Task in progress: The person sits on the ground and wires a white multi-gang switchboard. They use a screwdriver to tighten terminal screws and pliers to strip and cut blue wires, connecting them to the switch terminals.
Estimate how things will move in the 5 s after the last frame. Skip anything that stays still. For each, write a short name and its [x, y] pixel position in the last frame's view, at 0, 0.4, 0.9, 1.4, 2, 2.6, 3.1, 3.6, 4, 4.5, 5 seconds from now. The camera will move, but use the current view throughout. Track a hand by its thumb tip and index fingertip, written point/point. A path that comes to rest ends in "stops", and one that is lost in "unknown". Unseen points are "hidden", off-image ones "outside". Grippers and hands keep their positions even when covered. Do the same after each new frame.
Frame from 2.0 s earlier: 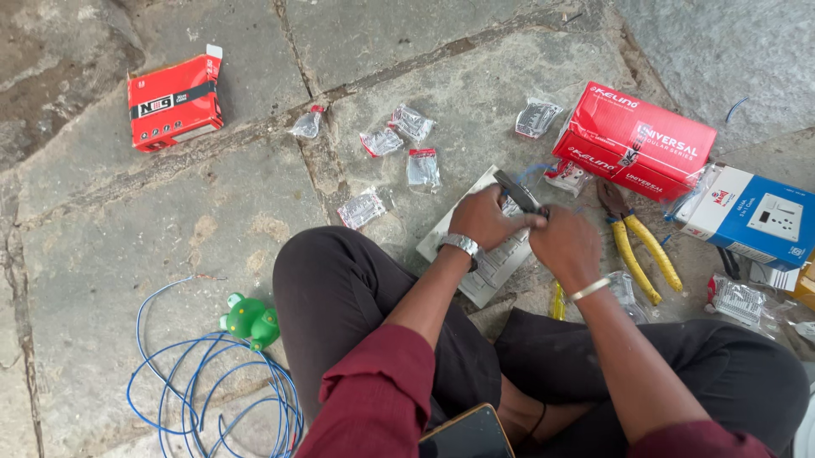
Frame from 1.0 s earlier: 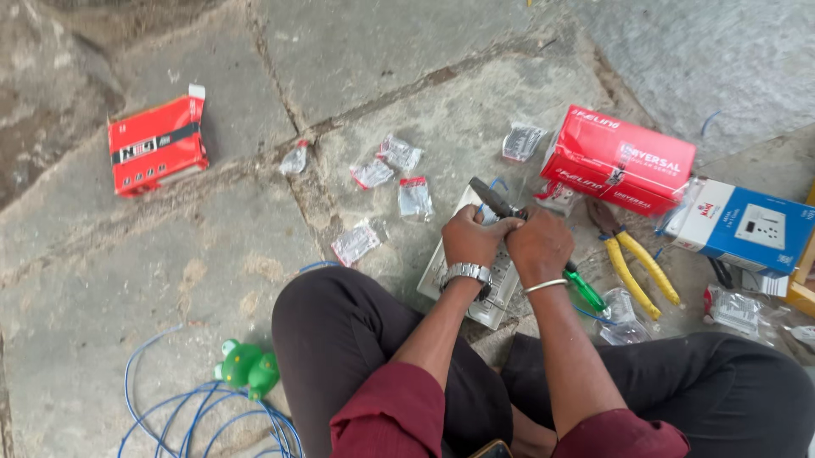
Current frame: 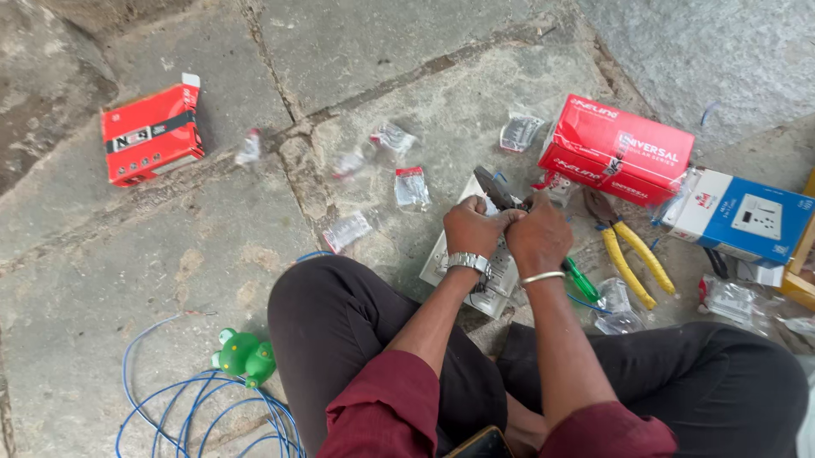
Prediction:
black-handled pliers: [508, 202] [506, 193] [527, 161] [507, 155] [499, 141] [514, 130] [603, 142] [604, 229] [536, 249] [515, 234] [522, 223]
white multi-gang switchboard: [475, 251] [471, 241] [468, 208] [454, 220] [449, 214] [439, 218] [447, 233] stops
short blue wire with stripped copper end: [497, 181] [493, 200] [511, 165] [493, 158] [483, 155] [479, 172] [451, 169] [471, 178] [487, 179] [492, 191] [494, 194]
left hand: [521, 213]/[478, 225] [525, 203]/[485, 220] [520, 167]/[510, 190] [499, 174]/[491, 193] [482, 172]/[479, 193] [477, 179]/[477, 197] [450, 182]/[457, 207] [454, 190]/[463, 197] [470, 193]/[476, 194] [483, 201]/[486, 202] [488, 203]/[486, 207]
right hand: [517, 213]/[530, 204] [521, 204]/[533, 198] [527, 167]/[546, 170] [509, 169]/[537, 168] [504, 155]/[520, 157] [509, 144]/[526, 134] [606, 185]/[571, 145] [604, 245]/[581, 219] [534, 280]/[522, 260] [511, 264]/[505, 251] [516, 248]/[520, 243]

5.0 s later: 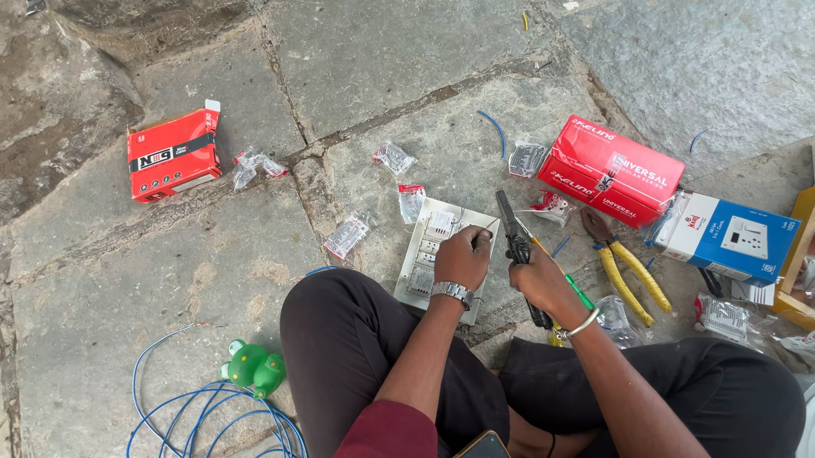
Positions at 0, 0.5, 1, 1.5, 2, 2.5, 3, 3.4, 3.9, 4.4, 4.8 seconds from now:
black-handled pliers: [520, 252] [514, 204] [513, 184] [502, 184] [498, 183] [498, 188] [521, 196] [553, 277] [602, 264] [574, 290] [548, 274]
short blue wire with stripped copper end: [493, 223] [477, 213] [491, 199] [486, 195] [480, 198] [483, 207] [478, 199] [466, 204] [488, 175] [518, 196] [517, 233]
left hand: [487, 232]/[485, 235] [483, 229]/[481, 233] [495, 220]/[488, 227] [499, 222]/[487, 226] [500, 224]/[483, 225] [496, 227]/[481, 231] [465, 221]/[470, 230] [470, 211]/[473, 214] [485, 182]/[490, 180] [509, 209]/[503, 212] [519, 239]/[511, 242]
right hand: [514, 276]/[518, 271] [522, 212]/[522, 205] [526, 192]/[530, 189] [515, 190]/[526, 194] [507, 191]/[521, 195] [507, 194]/[520, 196] [533, 213]/[534, 206] [574, 318]/[545, 291] [627, 313]/[572, 263] [562, 313]/[551, 295] [547, 306]/[546, 276]

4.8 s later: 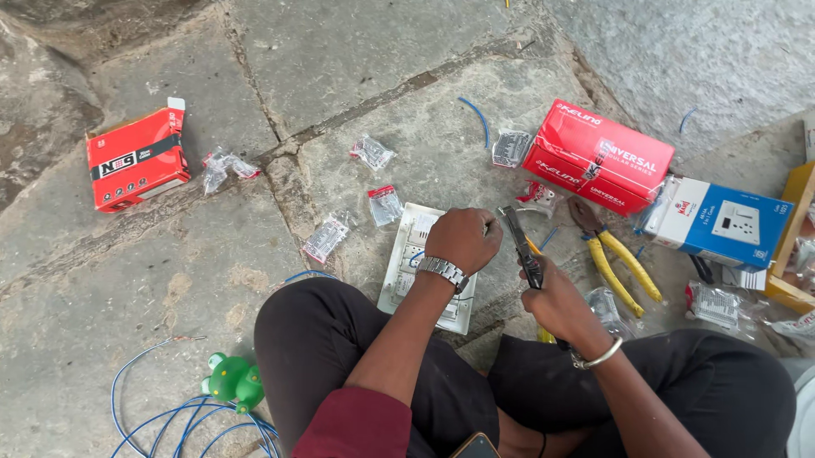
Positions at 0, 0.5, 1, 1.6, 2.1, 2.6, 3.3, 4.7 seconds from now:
black-handled pliers: [530, 261] [527, 256] [528, 256] [530, 224] [503, 176] [529, 154] [571, 245] [566, 253]
white multi-gang switchboard: [430, 268] [430, 268] [430, 268] [430, 268] [455, 277] [423, 315] [435, 299] [443, 283]
short blue wire with stripped copper end: [497, 220] [503, 229] [506, 225] [493, 213] [472, 202] [470, 238] [479, 223] [480, 264]
left hand: [497, 227]/[490, 230] [500, 237]/[495, 240] [502, 232]/[500, 233] [494, 224]/[483, 229] [470, 226]/[480, 234] [470, 260]/[477, 255] [463, 252]/[475, 250] [473, 272]/[477, 279]
right hand: [529, 293]/[528, 262] [528, 286]/[536, 265] [528, 285]/[531, 261] [533, 238]/[536, 235] [519, 178]/[524, 179] [537, 163]/[555, 167] [570, 272]/[569, 270] [491, 271]/[486, 250]

